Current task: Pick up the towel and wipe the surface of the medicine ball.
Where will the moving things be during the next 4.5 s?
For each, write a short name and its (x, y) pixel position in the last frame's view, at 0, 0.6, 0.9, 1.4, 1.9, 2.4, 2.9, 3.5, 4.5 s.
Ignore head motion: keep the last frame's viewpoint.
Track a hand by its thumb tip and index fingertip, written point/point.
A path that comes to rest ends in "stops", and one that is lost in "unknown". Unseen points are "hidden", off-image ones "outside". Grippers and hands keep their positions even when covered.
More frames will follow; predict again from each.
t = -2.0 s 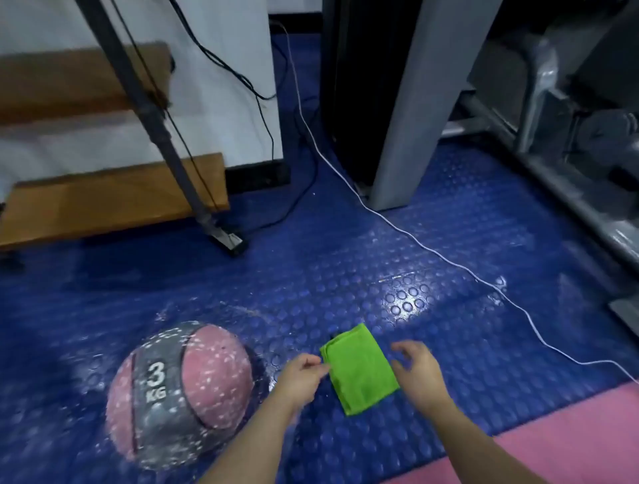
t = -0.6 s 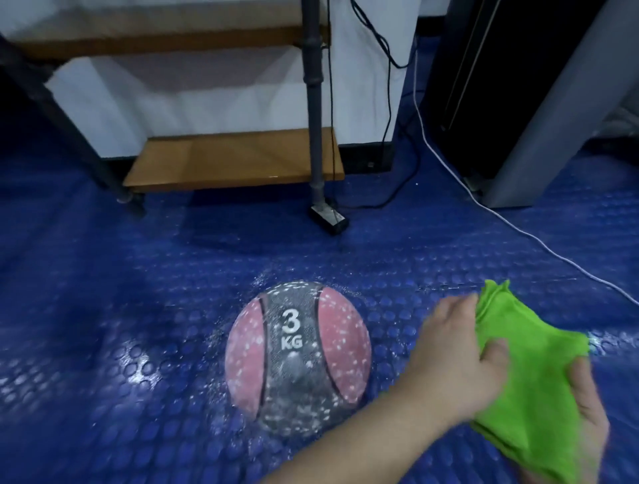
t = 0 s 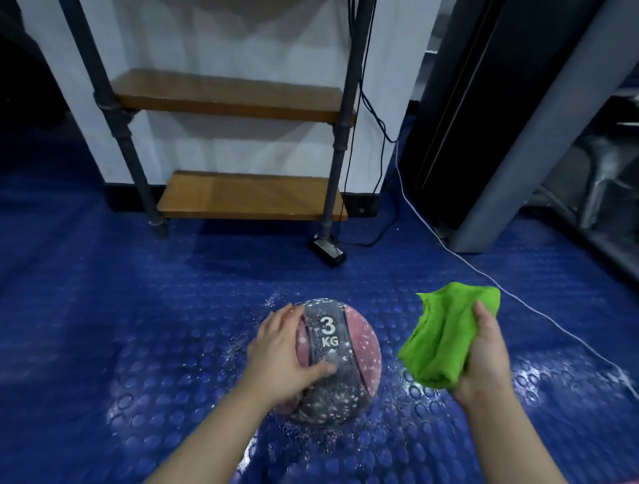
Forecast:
green towel: (447, 334) (356, 306) (351, 314) (344, 309) (344, 307) (348, 321) (320, 301) (312, 301) (336, 330)
pink and gray medicine ball: (319, 362) (326, 359) (327, 360) (320, 360) (310, 358) (308, 362) (306, 359) stops
left hand: (340, 364)/(301, 299) (358, 381)/(314, 298) (359, 382)/(325, 300) (350, 379)/(313, 300) (330, 371)/(291, 300) (340, 390)/(312, 297) (338, 381)/(302, 295) (326, 372)/(291, 290) (326, 387)/(296, 298)
right hand: (476, 296)/(442, 293) (352, 314)/(350, 300) (347, 313)/(343, 298) (341, 314)/(334, 298) (345, 293)/(348, 303) (341, 298)/(338, 309) (325, 298)/(316, 293) (318, 302)/(302, 289) (337, 304)/(334, 317)

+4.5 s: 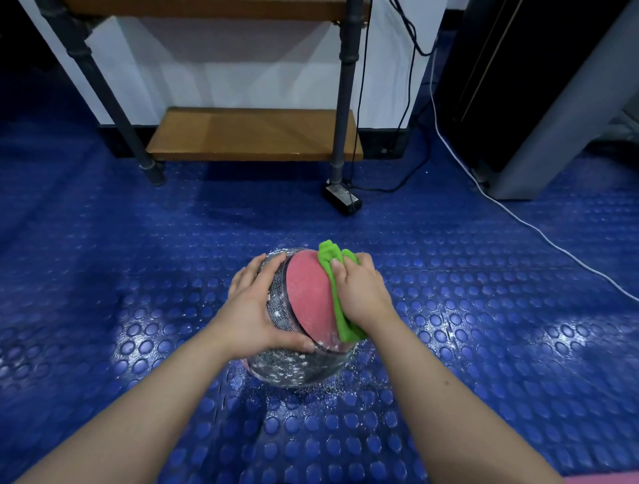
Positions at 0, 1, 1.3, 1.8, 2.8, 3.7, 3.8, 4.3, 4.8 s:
green towel: (336, 287) (347, 298) (336, 304) (346, 293) (319, 310) (367, 326) (361, 322) (321, 271) (338, 274)
pink and gray medicine ball: (300, 318) (296, 321) (294, 319) (303, 311) (298, 306) (296, 319) (296, 322) (296, 328) (291, 332)
left hand: (315, 352)/(287, 250) (308, 353)/(285, 252) (303, 347)/(282, 250) (324, 364)/(314, 252) (308, 344)/(297, 243) (301, 338)/(263, 242) (311, 325)/(265, 244) (310, 352)/(277, 260) (295, 364)/(269, 267)
right hand: (338, 258)/(337, 272) (354, 273)/(346, 283) (336, 304)/(333, 283) (349, 281)/(342, 261) (330, 328)/(314, 302) (370, 297)/(375, 324) (369, 291)/(370, 318) (323, 279)/(313, 265) (340, 278)/(329, 290)

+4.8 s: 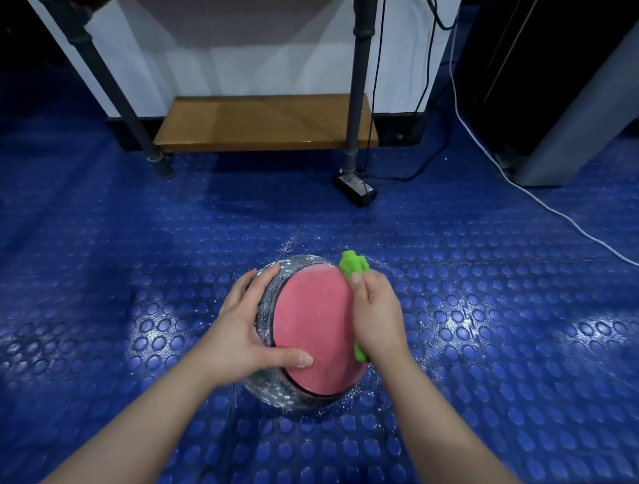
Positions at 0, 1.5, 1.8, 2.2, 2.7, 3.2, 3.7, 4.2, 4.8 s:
green towel: (353, 269) (365, 307) (391, 297) (383, 283) (363, 267) (379, 260) (370, 291) (369, 291) (352, 269)
pink and gray medicine ball: (305, 332) (294, 320) (324, 322) (335, 316) (338, 313) (342, 313) (342, 311) (340, 312) (341, 307)
left hand: (309, 368)/(280, 263) (275, 333)/(250, 265) (299, 333)/(283, 278) (297, 314)/(266, 253) (361, 353)/(307, 254) (361, 353)/(312, 255) (359, 350)/(312, 254) (356, 352)/(306, 256) (352, 336)/(309, 250)
right hand: (356, 274)/(344, 286) (366, 282)/(348, 282) (390, 270)/(371, 276) (386, 250)/(381, 272) (361, 295)/(351, 266) (382, 277)/(363, 263) (376, 315)/(358, 284) (368, 280)/(379, 250) (352, 274)/(356, 250)

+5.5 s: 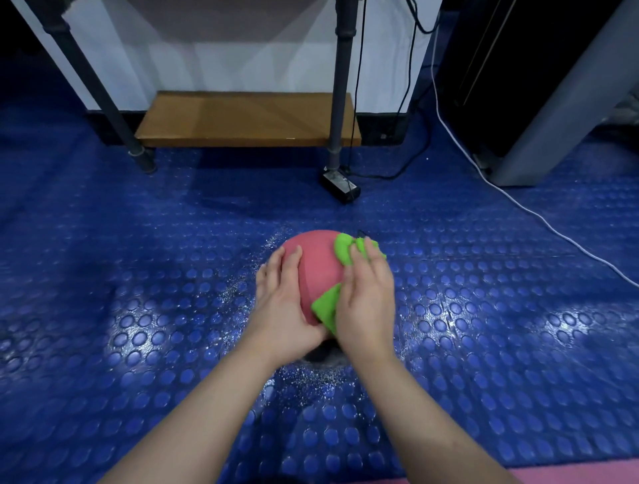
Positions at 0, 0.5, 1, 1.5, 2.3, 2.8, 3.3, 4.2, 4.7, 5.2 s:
green towel: (342, 269) (352, 276) (347, 279) (331, 277) (347, 295) (358, 297) (322, 289) (326, 292) (323, 293) (352, 303)
pink and gray medicine ball: (321, 297) (315, 309) (302, 310) (303, 310) (302, 308) (297, 305) stops
left hand: (338, 326)/(296, 244) (323, 359)/(279, 263) (288, 353)/(257, 263) (323, 362)/(294, 246) (317, 349)/(290, 244) (319, 342)/(289, 241) (304, 331)/(280, 233) (317, 327)/(274, 235) stops
right hand: (352, 266)/(351, 246) (361, 245)/(359, 263) (356, 255)/(351, 242) (346, 253)/(340, 248) (364, 276)/(360, 260) (371, 275)/(356, 291) (328, 297)/(326, 268) (341, 303)/(326, 276) (337, 300)/(324, 276) (361, 280)/(355, 264)

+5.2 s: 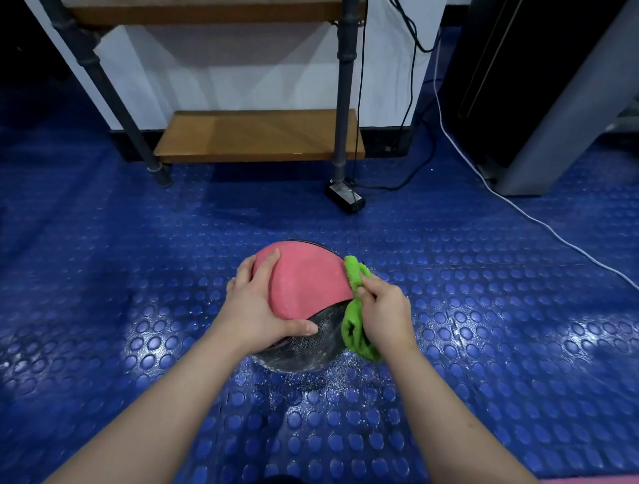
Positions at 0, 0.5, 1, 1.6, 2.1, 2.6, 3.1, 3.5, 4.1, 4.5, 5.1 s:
green towel: (354, 309) (336, 297) (372, 314) (392, 339) (392, 350) (396, 330) (379, 333) (380, 335) (369, 338) (361, 334) (405, 331)
pink and gray medicine ball: (299, 306) (300, 316) (301, 321) (313, 343) (316, 356) (323, 320) (307, 319) (305, 316) (304, 326) (288, 331) (335, 318)
left hand: (317, 332)/(276, 246) (327, 354)/(285, 261) (323, 369)/(282, 270) (289, 335)/(259, 290) (273, 334)/(271, 336) (286, 310)/(282, 289) (276, 319)/(245, 279) (324, 347)/(250, 274) (316, 359)/(258, 265) (273, 381)/(243, 290) (319, 349)/(289, 273)
right hand: (363, 287)/(357, 272) (347, 275)/(332, 259) (372, 295)/(360, 295) (388, 321)/(376, 313) (391, 330)/(386, 332) (397, 312)/(384, 302) (379, 310)/(368, 301) (383, 309)/(373, 299) (369, 312)/(366, 293) (364, 310)/(354, 303) (408, 306)/(396, 298)

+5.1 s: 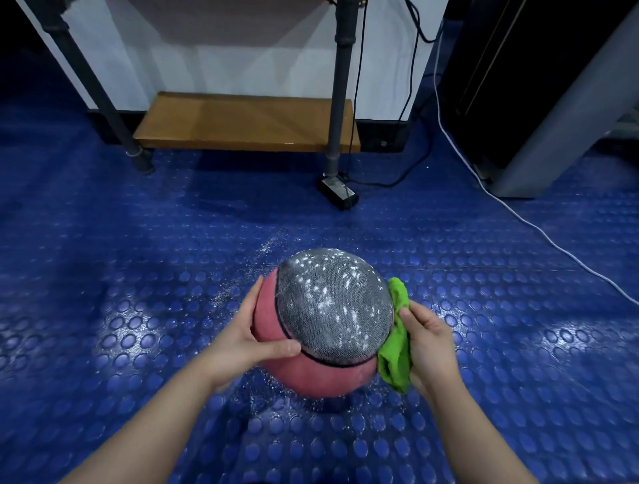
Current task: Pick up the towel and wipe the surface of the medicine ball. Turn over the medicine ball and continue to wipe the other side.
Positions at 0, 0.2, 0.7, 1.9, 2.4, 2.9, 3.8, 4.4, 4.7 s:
green towel: (395, 337) (385, 331) (359, 312) (358, 309) (342, 309) (307, 314) (290, 297) (277, 292) (283, 275)
pink and gray medicine ball: (323, 322) (322, 313) (312, 313) (325, 317) (326, 318) (327, 316) (317, 320) (310, 317) (307, 317)
left hand: (303, 359)/(275, 273) (342, 383)/(275, 263) (343, 368)/(268, 262) (340, 378)/(288, 261) (354, 333)/(310, 266) (285, 304)/(272, 302) (330, 307)/(331, 275) (310, 295)/(312, 266) (281, 259)/(278, 242)
right hand: (399, 311)/(387, 302) (392, 302)/(382, 293) (365, 303)/(360, 277) (371, 278)/(378, 251) (354, 264)/(347, 252) (375, 260)/(373, 266) (353, 272)/(367, 261) (336, 264)/(357, 255) (333, 262)/(355, 254)

